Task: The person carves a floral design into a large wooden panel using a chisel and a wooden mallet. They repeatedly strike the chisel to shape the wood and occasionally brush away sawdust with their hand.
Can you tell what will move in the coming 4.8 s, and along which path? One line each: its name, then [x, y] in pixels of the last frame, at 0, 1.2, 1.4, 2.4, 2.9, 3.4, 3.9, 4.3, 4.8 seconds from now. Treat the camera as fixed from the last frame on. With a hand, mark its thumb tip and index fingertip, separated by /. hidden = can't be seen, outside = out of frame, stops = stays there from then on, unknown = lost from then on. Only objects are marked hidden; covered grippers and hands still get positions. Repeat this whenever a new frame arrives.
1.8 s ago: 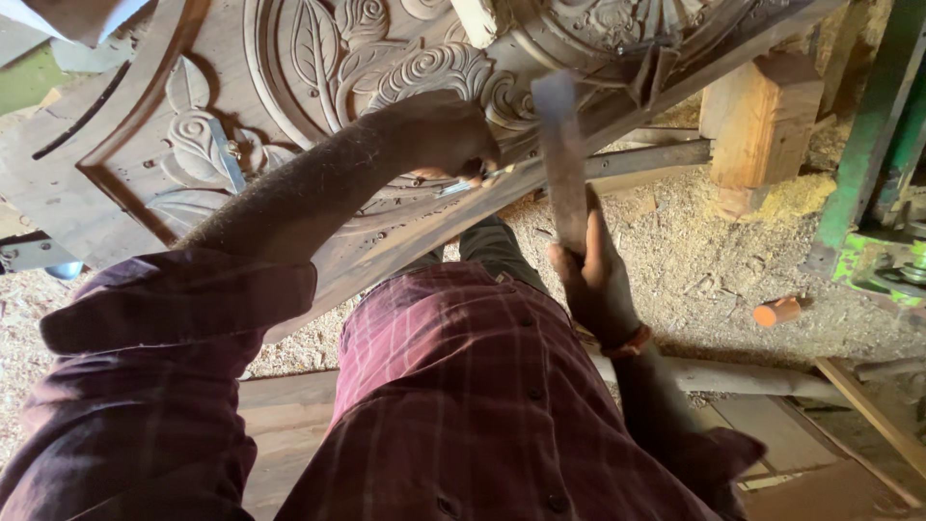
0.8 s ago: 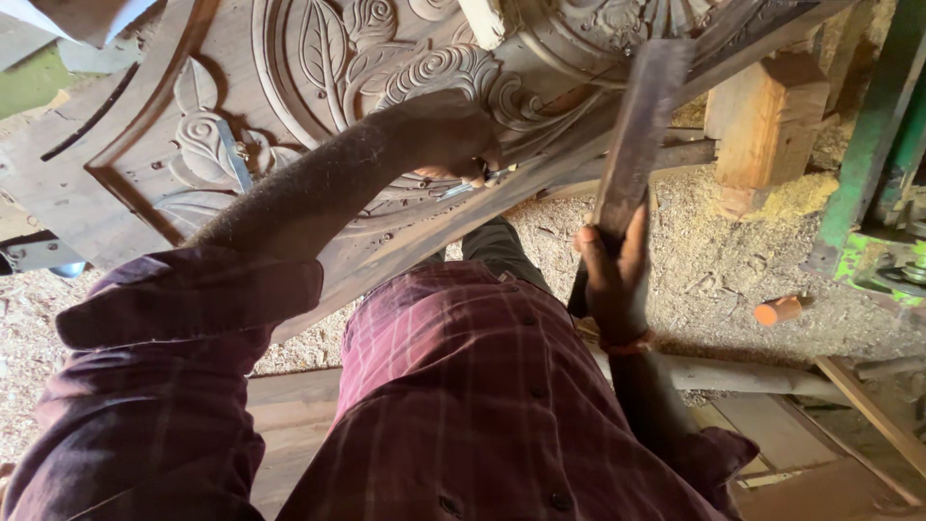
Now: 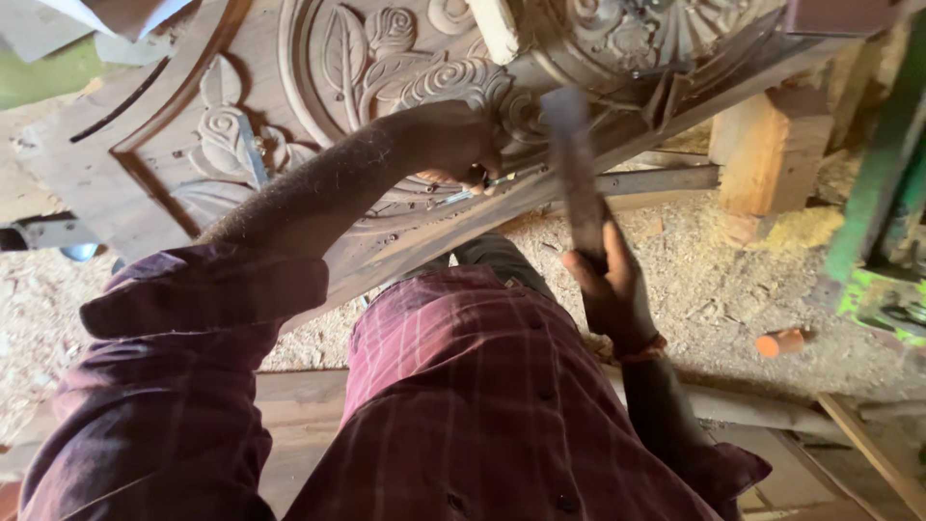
long wooden mallet stick: [582, 203] [628, 203] [562, 192] [621, 195] [558, 197] [578, 199] [613, 193] [612, 190] [585, 192]
thin metal carving chisel: [479, 188] [470, 181] [469, 180] [467, 184] [461, 185] stops
left hand: [479, 187]/[496, 178] [472, 183]/[488, 169] [466, 184]/[476, 171] [468, 190]/[477, 179] [470, 185]/[485, 177] [467, 190]/[486, 177] [461, 188]/[476, 178] stops
right hand: [577, 245]/[600, 198] [578, 241]/[600, 228] [557, 241]/[579, 199] [577, 230]/[593, 231] [558, 241]/[575, 228] [569, 241]/[585, 221] [580, 232]/[597, 210] [578, 233]/[599, 207] [556, 240]/[582, 196]

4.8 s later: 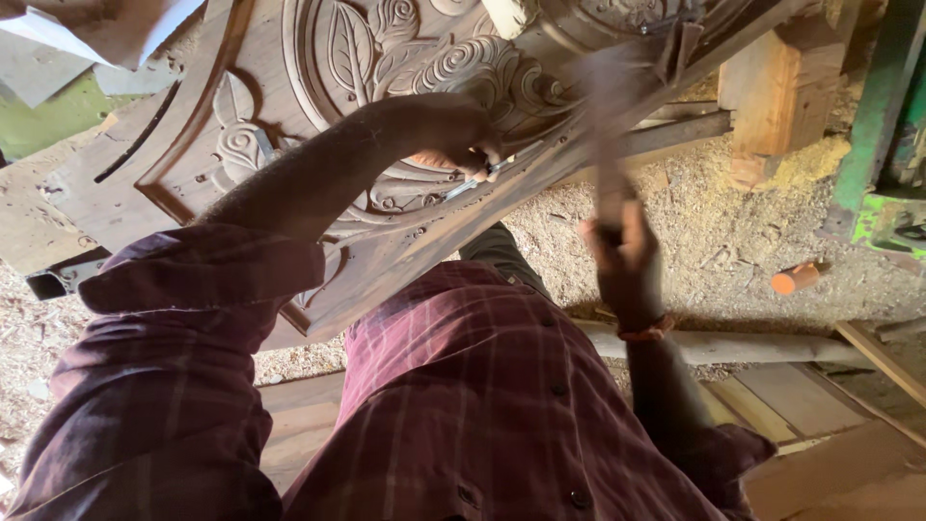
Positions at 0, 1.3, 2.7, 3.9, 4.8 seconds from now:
long wooden mallet stick: [612, 177] [588, 140] [655, 120] [649, 130] [586, 159]
left hand: [488, 177]/[498, 172] [537, 129]/[526, 125] [538, 128]/[529, 125] [536, 128]/[523, 125] [537, 140]/[529, 135]
right hand: [583, 226]/[608, 180] [595, 196]/[607, 154] [615, 175]/[650, 133] [605, 182]/[646, 135] [585, 208]/[608, 159]

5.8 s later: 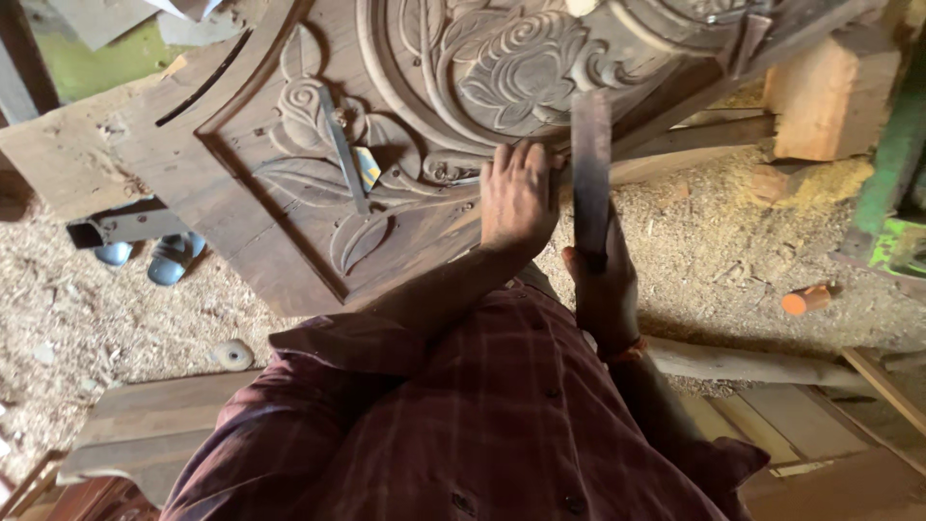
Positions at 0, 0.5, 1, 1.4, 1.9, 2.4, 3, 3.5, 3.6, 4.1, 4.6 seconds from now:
long wooden mallet stick: [592, 203] [687, 229] [733, 246] [705, 239] [673, 255] [626, 251] [641, 154] [640, 155] [668, 170] stops
thin metal carving chisel: [492, 177] [539, 202] [514, 149] [490, 98] [497, 94] [570, 71] [557, 82] [565, 89] [569, 92] [578, 93] [566, 97]
left hand: [558, 168]/[547, 158] [603, 248]/[604, 229] [587, 227]/[598, 208] [508, 95]/[501, 75] [491, 107]/[506, 86] [544, 93]/[577, 55] [519, 90]/[570, 66] [525, 91]/[575, 74] [529, 90]/[583, 70] [535, 94]/[588, 78] [518, 92]/[580, 82]
right hand: [575, 252]/[615, 203] [650, 256]/[673, 227] [693, 274]/[717, 247] [669, 268]/[691, 239] [636, 276]/[663, 253] [590, 277]/[621, 256] [601, 190]/[677, 158] [602, 188]/[679, 164] [619, 191]/[701, 177] stops

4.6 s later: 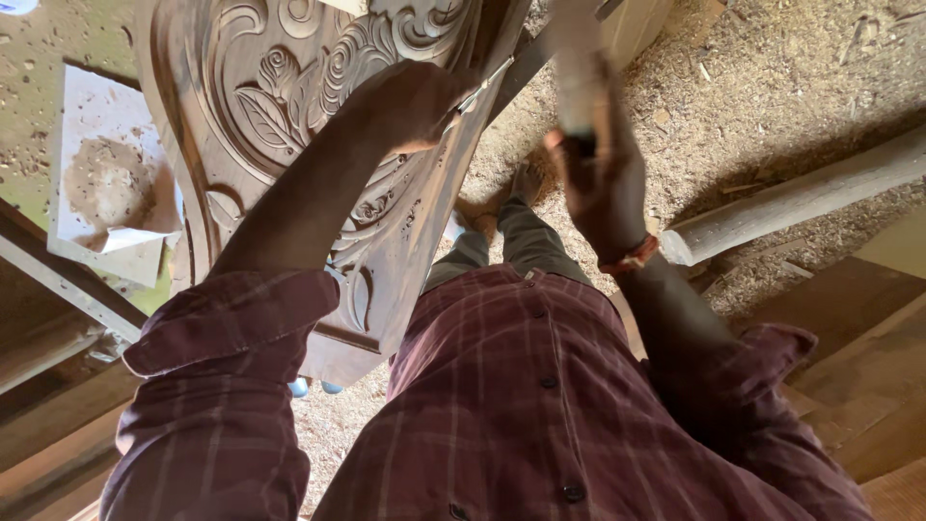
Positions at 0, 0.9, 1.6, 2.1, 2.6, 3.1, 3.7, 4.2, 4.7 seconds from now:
long wooden mallet stick: [579, 94] [551, 105] [541, 117] [595, 115] [569, 126] [620, 122] [549, 127] [539, 126] [537, 128]
thin metal carving chisel: [476, 93] [470, 101] [470, 107] [475, 104] [473, 111] [466, 96] [470, 105] [465, 109] [471, 114]
left hand: [437, 123]/[477, 72] [436, 131]/[475, 82] [437, 133]/[470, 90] [430, 134]/[471, 89] [426, 135]/[471, 101] [441, 120]/[470, 67] [435, 131]/[471, 90] [427, 125]/[468, 83] [429, 134]/[476, 92]
right hand: [551, 137]/[598, 66] [547, 159]/[583, 86] [550, 169]/[567, 111] [566, 171]/[617, 107] [547, 189]/[591, 128] [567, 188]/[639, 121] [539, 182]/[583, 110] [546, 172]/[578, 107] [537, 177]/[575, 113]

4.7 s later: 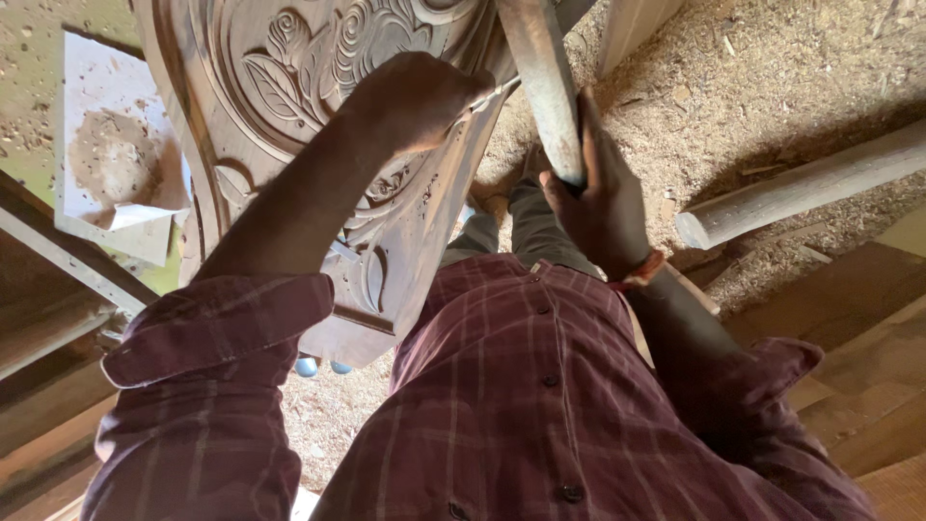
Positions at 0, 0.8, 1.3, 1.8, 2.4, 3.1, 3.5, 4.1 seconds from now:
long wooden mallet stick: [551, 116] [622, 104] [633, 100] [646, 105] [611, 108] [622, 108] [599, 117] [604, 122]
left hand: [440, 121]/[489, 76] [432, 115]/[483, 80] [443, 111]/[487, 75] [437, 115]/[459, 77] [434, 119]/[486, 88] [441, 112]/[480, 89] [445, 119]/[480, 95] [431, 121]/[475, 101]
right hand: [550, 167]/[592, 100] [573, 155]/[645, 92] [578, 156]/[630, 105] [594, 160]/[661, 93] [568, 158]/[619, 94] [574, 163]/[644, 101] [552, 175]/[613, 105] [561, 185]/[628, 111]

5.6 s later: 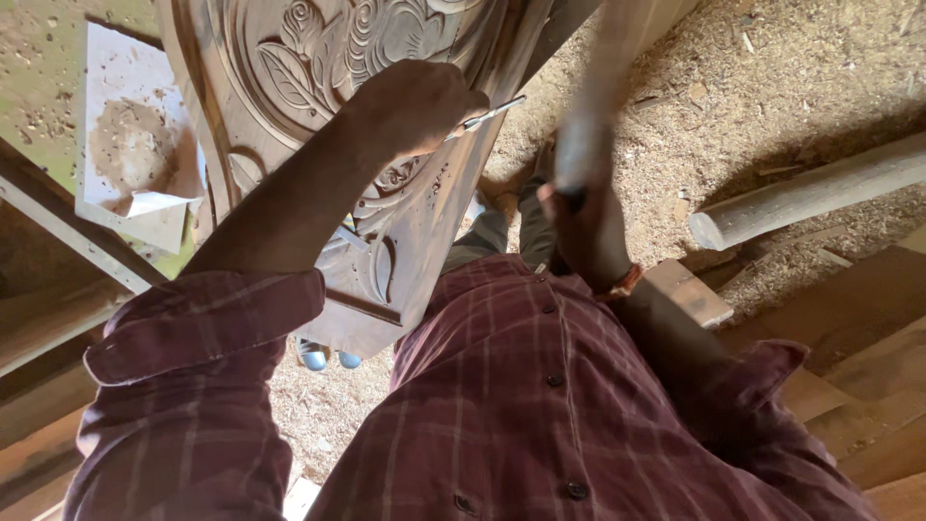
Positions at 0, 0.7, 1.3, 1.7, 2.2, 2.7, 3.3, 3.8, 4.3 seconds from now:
long wooden mallet stick: [586, 130] [556, 141] [643, 152] [643, 156] [628, 182] [615, 175] [522, 135] [592, 135] [576, 142]
thin metal carving chisel: [483, 117] [474, 126] [371, 133] [475, 190] [381, 91] [452, 92] [461, 112] [454, 116] [449, 95]
left hand: [438, 123]/[476, 106] [434, 132]/[469, 110] [355, 162]/[352, 146] [468, 213]/[467, 203] [389, 105]/[387, 83] [413, 113]/[451, 82] [417, 120]/[462, 99] [417, 135]/[444, 113] [399, 115]/[441, 86]
right hand: [545, 195]/[601, 120] [547, 206]/[596, 129] [600, 199]/[657, 135] [607, 206]/[655, 134] [598, 222]/[644, 159] [567, 226]/[635, 171] [511, 197]/[561, 128] [543, 193]/[613, 133] [532, 203]/[598, 141]

